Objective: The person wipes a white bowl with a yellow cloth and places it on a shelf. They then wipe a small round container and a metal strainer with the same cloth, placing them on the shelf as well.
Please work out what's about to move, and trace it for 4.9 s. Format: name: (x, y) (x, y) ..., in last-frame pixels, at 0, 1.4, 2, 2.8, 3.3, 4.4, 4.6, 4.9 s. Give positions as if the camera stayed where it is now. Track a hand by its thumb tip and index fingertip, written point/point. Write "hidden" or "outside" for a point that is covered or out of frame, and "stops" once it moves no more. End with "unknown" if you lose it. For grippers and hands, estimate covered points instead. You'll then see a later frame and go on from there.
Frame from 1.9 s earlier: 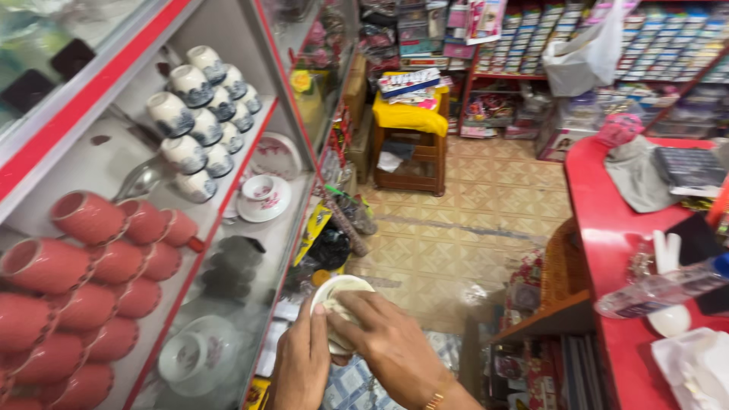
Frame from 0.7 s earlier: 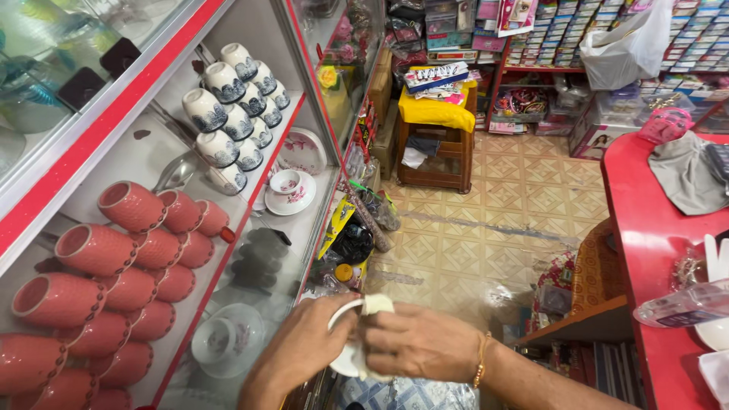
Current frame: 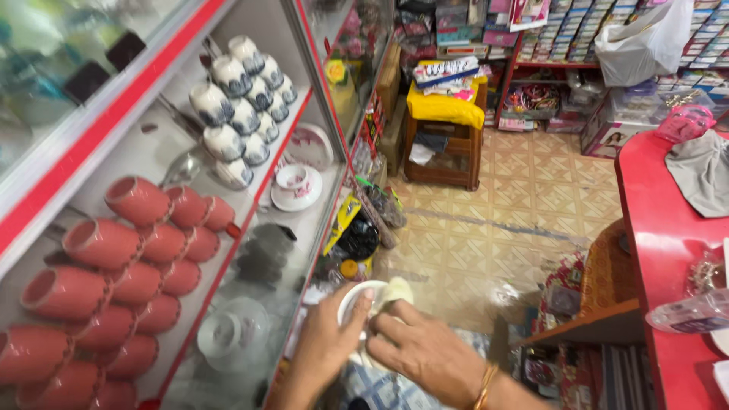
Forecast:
white bowl with pink flowers: (366, 311) (362, 304) (382, 351) (333, 334) (298, 295) (326, 204) (320, 188) (326, 175)
pale yellow cloth: (393, 296) (379, 329) (402, 296) (391, 333) (319, 280) (354, 181) (360, 178) (355, 171)
left hand: (368, 296)/(368, 296) (353, 314)/(360, 296) (398, 353)/(402, 355) (317, 329)/(317, 307) (301, 308)/(305, 275) (324, 223)/(320, 218) (322, 208)/(312, 208) (327, 196)/(318, 193)
right hand: (391, 361)/(379, 350) (401, 363)/(358, 343) (400, 307)/(385, 301) (369, 325)/(375, 338) (329, 311)/(311, 287) (360, 179)/(350, 180) (363, 156)/(363, 166) (346, 161)/(340, 157)

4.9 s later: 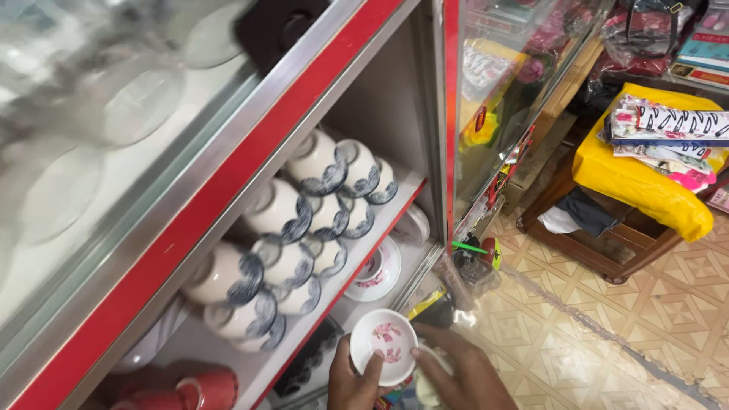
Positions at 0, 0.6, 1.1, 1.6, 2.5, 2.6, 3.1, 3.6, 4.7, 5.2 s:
white bowl with pink flowers: (384, 346) (379, 299) (377, 275) (373, 277) (371, 277) (372, 276) (373, 274) (356, 267) stops
pale yellow cloth: (428, 378) (394, 297) (400, 302) (401, 302) (398, 303) (398, 302) (398, 302) (401, 305) outside outside
left hand: (380, 352)/(372, 331) (360, 296)/(349, 296) (358, 293)/(341, 286) (355, 291)/(339, 285) (353, 287)/(337, 283) (353, 287)/(337, 283) (353, 283)/(341, 283) (339, 284)/(332, 284) outside outside
right hand: (420, 353)/(416, 327) (393, 280)/(392, 259) (398, 283)/(397, 260) (400, 282)/(392, 262) (398, 283)/(394, 260) (398, 283)/(392, 261) (399, 282)/(395, 259) (398, 283)/(406, 266) outside outside

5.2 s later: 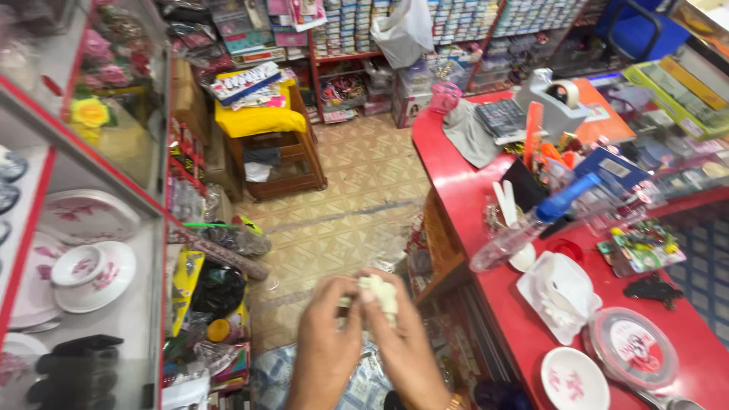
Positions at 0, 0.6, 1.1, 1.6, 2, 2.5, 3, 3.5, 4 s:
pale yellow cloth: (377, 296) (602, 354) (623, 386) (609, 379) (631, 386) (557, 355) (403, 364) (418, 366) (356, 390)
white bowl with pink flowers: (574, 380) (574, 380) (584, 374) (585, 370) (593, 367) (533, 366) (309, 363) (331, 395) (353, 393)
left hand: (361, 298)/(356, 289) (565, 335)/(559, 324) (569, 361)/(548, 342) (563, 346)/(548, 339) (571, 341)/(555, 337) (510, 345)/(499, 324) (282, 342)/(296, 321) (300, 369)/(316, 342) (325, 377)/(337, 353)
right hand: (367, 299)/(361, 276) (604, 346)/(600, 325) (609, 375)/(616, 359) (603, 373)/(606, 358) (622, 378)/(630, 361) (540, 361)/(546, 330) (402, 363)/(398, 346) (426, 383)/(436, 350) outside/(359, 386)

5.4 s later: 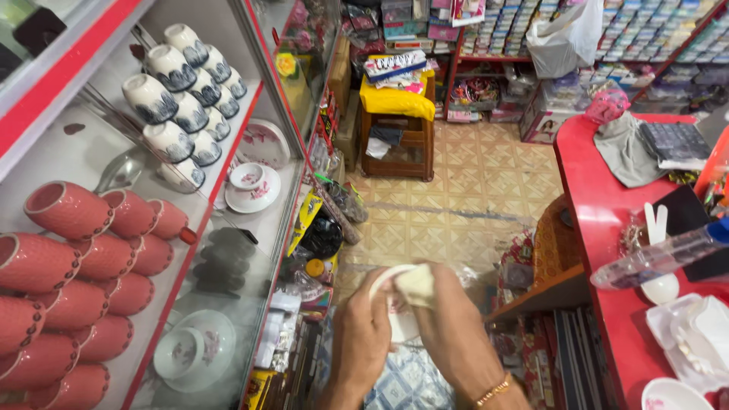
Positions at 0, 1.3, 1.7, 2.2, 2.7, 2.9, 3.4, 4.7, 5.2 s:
pale yellow cloth: (416, 285) (416, 321) (422, 318) (419, 315) (440, 335) (388, 334) (366, 277) (400, 341) (439, 293)
white bowl with pink flowers: (399, 303) (420, 352) (409, 346) (391, 331) (379, 311) (390, 304) (370, 277) (397, 299) (373, 294)
left hand: (381, 291)/(394, 272) (398, 335)/(401, 332) (393, 325)/(405, 309) (373, 316)/(383, 302) (354, 300)/(368, 287) (370, 291)/(378, 278) (351, 270)/(367, 253) (385, 281)/(372, 255) (367, 304)/(367, 304)
right hand: (415, 303)/(420, 279) (434, 324)/(432, 304) (432, 343)/(434, 310) (416, 332)/(416, 309) (453, 358)/(447, 320) (410, 353)/(394, 321) (376, 297)/(355, 266) (419, 350)/(395, 314) (406, 292)/(418, 277)

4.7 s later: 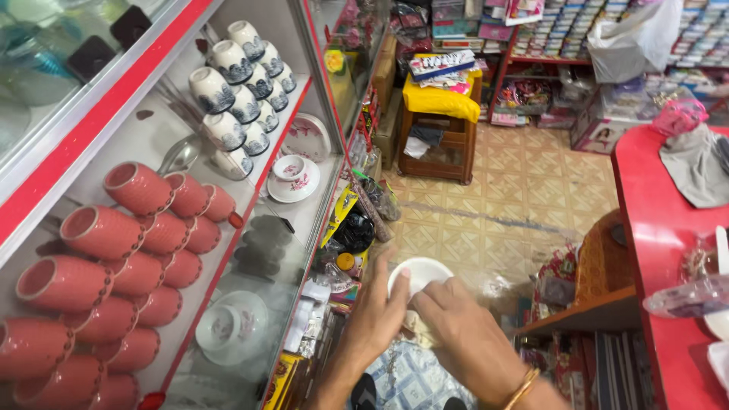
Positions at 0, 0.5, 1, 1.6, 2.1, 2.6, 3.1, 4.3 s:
pale yellow cloth: (419, 329) (464, 285) (360, 315) (408, 254) (417, 273) (396, 286) (419, 259) (442, 261)
white bowl with pink flowers: (419, 287) (394, 280) (401, 277) (383, 272) (391, 274) (424, 352) (383, 293) (405, 291)
left hand: (408, 267)/(396, 241) (388, 290)/(387, 289) (391, 311)/(396, 314) (351, 275)/(368, 266) (369, 284)/(361, 284) (405, 309)/(399, 296) (373, 279)/(364, 276) (388, 277)/(374, 256)
right hand: (438, 340)/(416, 302) (429, 281)/(443, 266) (365, 297)/(364, 269) (394, 262)/(396, 230) (409, 280)/(411, 252) (398, 297)/(381, 282) (394, 276)/(397, 252) (417, 270)/(411, 264)

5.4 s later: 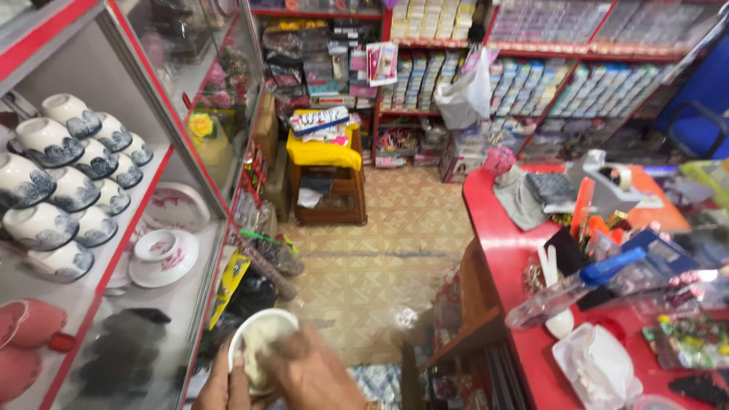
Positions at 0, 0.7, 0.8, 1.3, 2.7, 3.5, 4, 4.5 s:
pale yellow cloth: (264, 345) (278, 346) (282, 349) (292, 367) (294, 352) (312, 400) (259, 334) (194, 304)
white bowl with pink flowers: (263, 347) (258, 346) (277, 353) (285, 367) (300, 351) (295, 384) (236, 357) (197, 302)
left hand: (241, 360)/(240, 331) (242, 365)/(244, 322) (253, 363)/(249, 326) (267, 369)/(267, 341) (275, 349)/(279, 321) (278, 381)/(271, 345) (214, 362)/(229, 362) (189, 323)/(202, 309)
right hand: (272, 378)/(260, 357) (291, 352)/(306, 328) (290, 352)/(305, 331) (289, 353)/(291, 337) (318, 377)/(295, 345) outside/(306, 402) (249, 347)/(246, 325) (194, 300)/(187, 284)

